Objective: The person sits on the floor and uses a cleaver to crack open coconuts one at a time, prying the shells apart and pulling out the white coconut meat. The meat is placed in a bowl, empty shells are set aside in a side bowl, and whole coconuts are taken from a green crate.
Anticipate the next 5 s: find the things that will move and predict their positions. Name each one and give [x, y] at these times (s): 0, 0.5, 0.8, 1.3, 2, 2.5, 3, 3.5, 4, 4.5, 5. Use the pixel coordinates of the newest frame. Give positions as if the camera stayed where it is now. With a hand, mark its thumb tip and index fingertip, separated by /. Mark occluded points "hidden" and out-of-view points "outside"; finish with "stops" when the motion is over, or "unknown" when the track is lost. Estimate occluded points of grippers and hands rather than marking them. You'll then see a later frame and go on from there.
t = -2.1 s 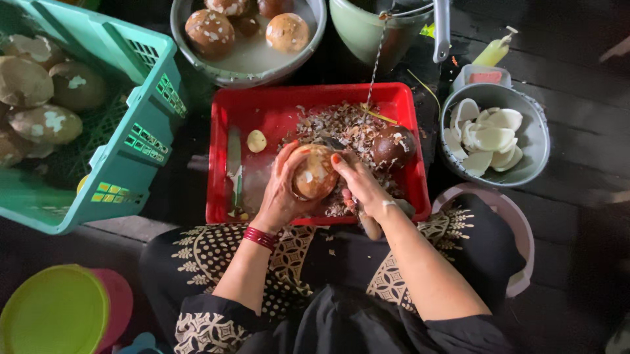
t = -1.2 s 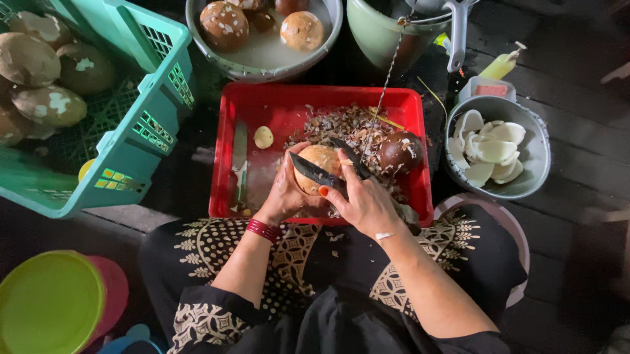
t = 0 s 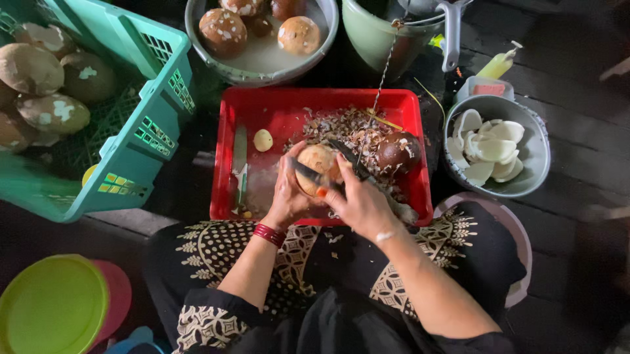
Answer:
dark-bladed knife with wooden handle: [325, 183] [330, 168] [322, 179] [356, 174] [329, 169] [361, 186] [321, 186] [330, 163] [331, 161] [325, 185] [324, 161]
left hand: [335, 201]/[302, 144] [336, 198]/[300, 145] [334, 192]/[304, 145] [322, 195]/[300, 148] [331, 202]/[309, 149] [322, 200]/[301, 148] [330, 203]/[303, 146] [338, 197]/[307, 151] [337, 195]/[305, 149] [327, 191]/[313, 140] [337, 187]/[308, 145]
right hand: [322, 184]/[342, 144] [329, 176]/[346, 154] [323, 185]/[345, 156] [352, 158]/[343, 163] [326, 180]/[344, 161] [354, 161]/[350, 171] [325, 195]/[351, 152] [325, 172]/[345, 149] [329, 169]/[348, 158] [325, 190]/[347, 152] [323, 172]/[345, 154]

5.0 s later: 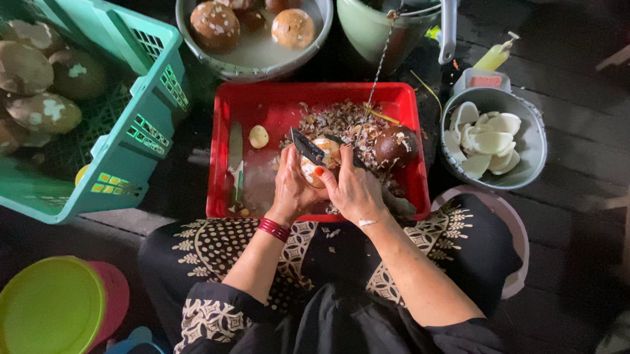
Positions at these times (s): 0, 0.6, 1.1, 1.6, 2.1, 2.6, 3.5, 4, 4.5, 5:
dark-bladed knife with wooden handle: [321, 157] [328, 177] [340, 158] [321, 186] [321, 145] [324, 184] [328, 170] [349, 172] [323, 176] [351, 130]
left hand: [335, 183]/[305, 141] [331, 193]/[307, 141] [327, 194]/[314, 143] [322, 183]/[300, 139] [333, 195]/[303, 144] [330, 196]/[303, 142] [332, 196]/[299, 141] [330, 200]/[315, 152] [328, 191]/[300, 141] [318, 194]/[304, 148]
right hand: [320, 168]/[342, 149] [326, 184]/[346, 143] [337, 148]/[338, 149] [318, 188]/[337, 143] [324, 159]/[339, 159] [322, 189]/[342, 152] [330, 175]/[344, 141] [342, 152]/[339, 157] [321, 188]/[342, 152] [371, 143]/[368, 117]

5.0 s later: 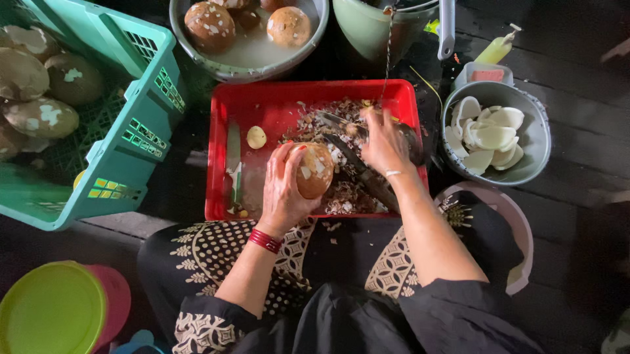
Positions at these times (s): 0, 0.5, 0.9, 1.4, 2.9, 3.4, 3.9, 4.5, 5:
dark-bladed knife with wooden handle: [349, 128] [338, 122] stops
long cleaver with pale handle: [366, 176] [355, 167] [356, 151] stops
small metal peeler: hidden hidden hidden hidden [331, 131] [334, 144] [329, 144] [322, 142] [327, 146]
left hand: [317, 194]/[302, 148] [320, 198]/[288, 142] [319, 199]/[284, 142] [253, 153]/[245, 137] [315, 192]/[268, 138] [332, 205]/[288, 154] [327, 200]/[306, 155] [328, 208]/[308, 159] [326, 202]/[306, 148]
right hand: [371, 141]/[367, 115] [374, 186]/[365, 152] [371, 152]/[366, 144] [369, 187]/[364, 172] [342, 159]/[336, 145] [342, 167]/[333, 164] [326, 174]/[320, 162] [323, 160]/[314, 161] [337, 153]/[323, 149]

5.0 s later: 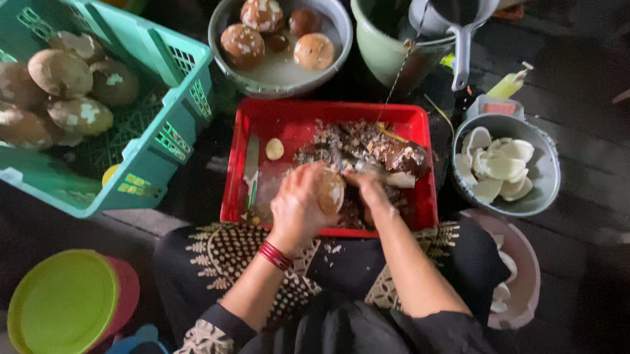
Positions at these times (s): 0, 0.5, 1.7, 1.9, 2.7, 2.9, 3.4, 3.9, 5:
small metal peeler: [340, 163] [335, 168] [309, 193] [341, 155] [339, 162] [346, 160] [362, 155] [344, 157] hidden
left hand: [336, 216]/[321, 163] [332, 216]/[319, 166] [341, 207]/[319, 164] [335, 222]/[318, 171] [336, 220]/[321, 169] [332, 201]/[323, 161] [325, 225]/[326, 166] [342, 218]/[328, 170] [345, 205]/[321, 160]
right hand: [349, 171]/[335, 166] [337, 180]/[333, 167] [333, 193]/[328, 179] [340, 175]/[328, 170] [338, 178]/[332, 170] [326, 190]/[324, 177] [362, 172]/[352, 167] [342, 173]/[337, 167] [340, 192]/[339, 188]

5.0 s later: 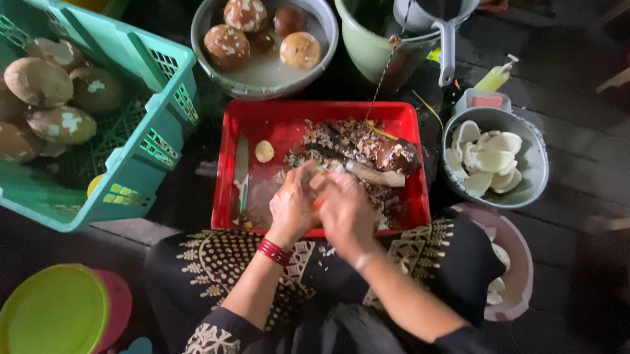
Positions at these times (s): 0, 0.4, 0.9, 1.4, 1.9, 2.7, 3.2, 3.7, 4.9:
small metal peeler: hidden hidden hidden [312, 191] [333, 151] [336, 153] [336, 161] [336, 168] [343, 175]
left hand: [338, 204]/[312, 160] [331, 199]/[318, 162] [338, 211]/[318, 171] [335, 203]/[319, 163] [332, 220]/[321, 170] [332, 218]/[322, 171] [334, 204]/[330, 168] [337, 211]/[313, 163] [328, 195]/[315, 161]
right hand: [332, 191]/[331, 187] [331, 186]/[329, 180] [332, 195]/[329, 187] [325, 190]/[323, 176] [331, 174]/[322, 170] [331, 174]/[324, 173] [331, 188]/[329, 175] [343, 183]/[338, 177] [335, 187]/[335, 180]

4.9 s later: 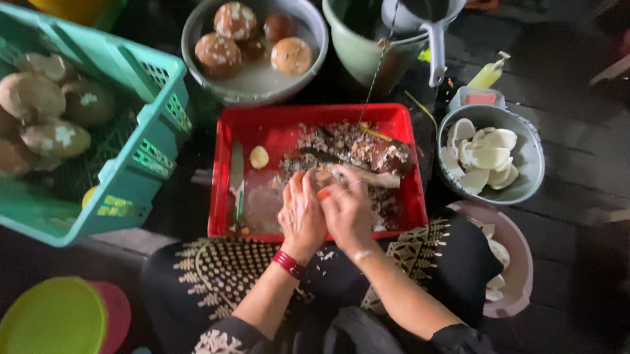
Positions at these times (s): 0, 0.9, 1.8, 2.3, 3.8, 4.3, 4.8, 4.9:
small metal peeler: [339, 177] [303, 194] [344, 170] [295, 193] [336, 161] [339, 158] [349, 156] [338, 160]
left hand: [324, 198]/[310, 165] [329, 196]/[318, 163] [331, 207]/[306, 163] [330, 204]/[324, 167] [331, 217]/[317, 169] [327, 218]/[308, 166] [330, 209]/[308, 163] [328, 215]/[310, 167]
right hand: [331, 190]/[330, 183] [322, 192]/[325, 177] [328, 198]/[325, 190] [317, 198]/[315, 187] [329, 171]/[323, 169] [349, 170]/[343, 169] [352, 167]/[342, 162] [340, 175]/[332, 173]

